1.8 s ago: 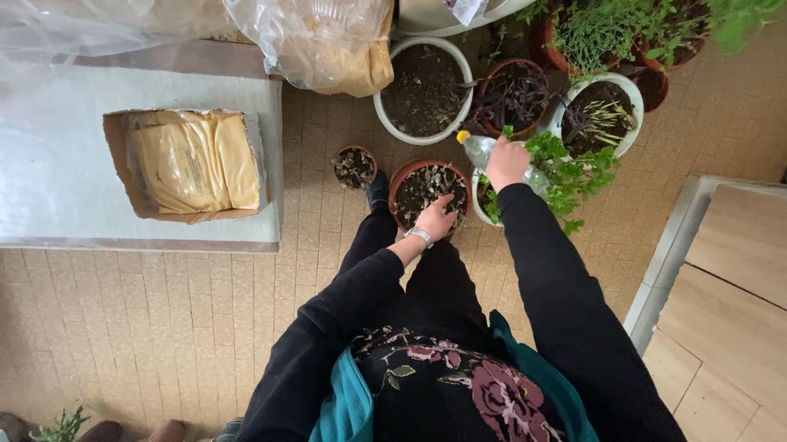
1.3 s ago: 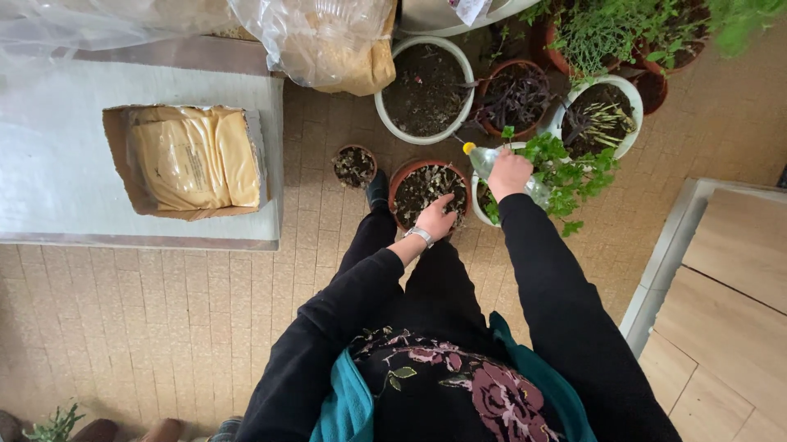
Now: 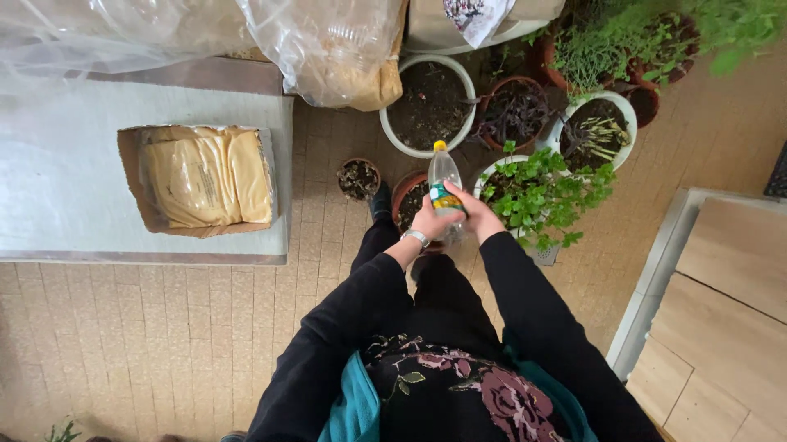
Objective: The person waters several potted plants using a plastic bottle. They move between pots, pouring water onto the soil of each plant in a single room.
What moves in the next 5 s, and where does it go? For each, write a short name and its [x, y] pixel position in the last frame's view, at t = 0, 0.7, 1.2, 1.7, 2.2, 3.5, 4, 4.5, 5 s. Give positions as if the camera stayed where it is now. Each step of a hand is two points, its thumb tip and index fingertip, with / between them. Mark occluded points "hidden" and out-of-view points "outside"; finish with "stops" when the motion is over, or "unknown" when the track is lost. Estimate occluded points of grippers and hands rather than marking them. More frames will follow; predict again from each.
clear plastic bottle with yellow cap and teal label: [446, 195] [444, 194] [446, 196] [454, 192] [463, 179] [502, 182] [492, 188] [481, 192] [471, 163]
left hand: [465, 216]/[433, 197] [461, 213]/[425, 193] [457, 209]/[428, 200] [455, 217]/[441, 203] [453, 215]/[442, 204] [452, 216]/[450, 210] [460, 218]/[454, 211] [461, 219]/[460, 218] [458, 216]/[458, 217]
right hand: [437, 179]/[439, 193] [418, 191]/[445, 195] [428, 198]/[458, 186] [440, 201]/[466, 183] [452, 190]/[479, 164] [488, 194]/[519, 173] [478, 195]/[508, 178] [471, 204]/[496, 185] [458, 177]/[486, 153]

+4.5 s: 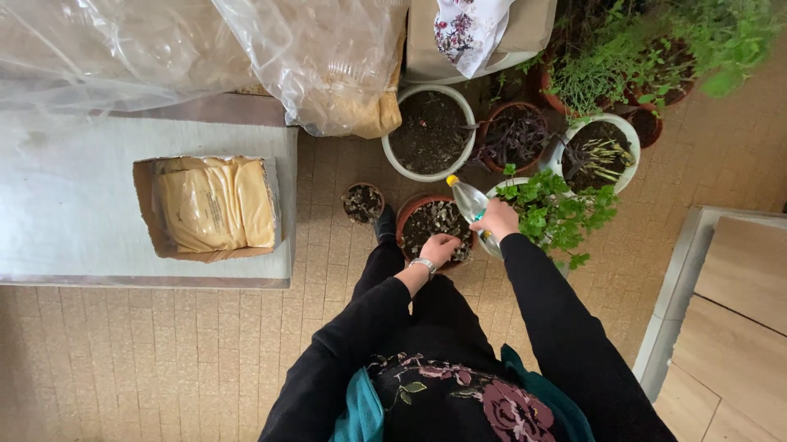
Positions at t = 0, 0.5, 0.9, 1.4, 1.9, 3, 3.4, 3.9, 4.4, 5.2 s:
clear plastic bottle with yellow cap and teal label: [478, 216] [467, 188] [479, 198] [467, 191] [479, 172] [455, 205] [473, 227] [479, 223] [439, 223] [435, 208]
left hand: [459, 243]/[459, 242] [456, 241]/[457, 241] [455, 241]/[457, 243] [452, 242]/[454, 244] [445, 243]/[449, 243] [445, 255]/[454, 217] [465, 278]/[471, 243] [483, 290]/[479, 255] [452, 271]/[437, 227] [411, 258]/[411, 224]
right hand: [469, 228]/[494, 209] [455, 202]/[482, 178] [471, 212]/[494, 190] [459, 204]/[484, 179] [468, 184]/[496, 166] [438, 208]/[467, 203] [452, 230]/[484, 218] [462, 227]/[473, 218] [445, 209]/[427, 222] [410, 208]/[434, 204]

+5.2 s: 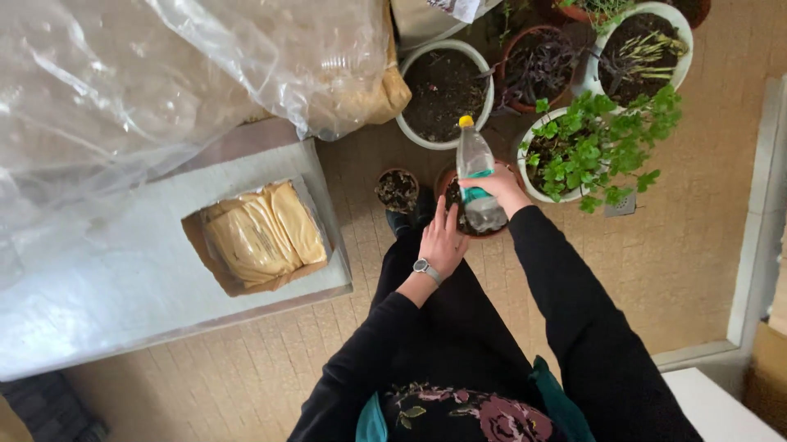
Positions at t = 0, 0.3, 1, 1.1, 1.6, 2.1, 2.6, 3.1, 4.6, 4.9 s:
clear plastic bottle with yellow cap and teal label: [477, 179] [490, 178] [462, 158] [455, 153] [457, 165] [461, 161] [446, 165] [456, 177] [462, 174] [476, 157]
left hand: [467, 239]/[456, 204] [452, 242]/[445, 218] [452, 174]/[436, 167] [448, 169]/[432, 163] [455, 183]/[443, 182] [455, 179]/[443, 167] [442, 189]/[431, 179] [450, 195]/[440, 185] [449, 189]/[444, 182] [464, 177]/[459, 167]
right hand: [451, 188]/[474, 174] [472, 188]/[505, 168] [440, 163]/[460, 159] [438, 161]/[453, 155] [438, 165]/[453, 161] [438, 161]/[462, 162] [427, 171]/[452, 160] [440, 178]/[463, 177] [445, 175]/[466, 179] [459, 156]/[475, 157]

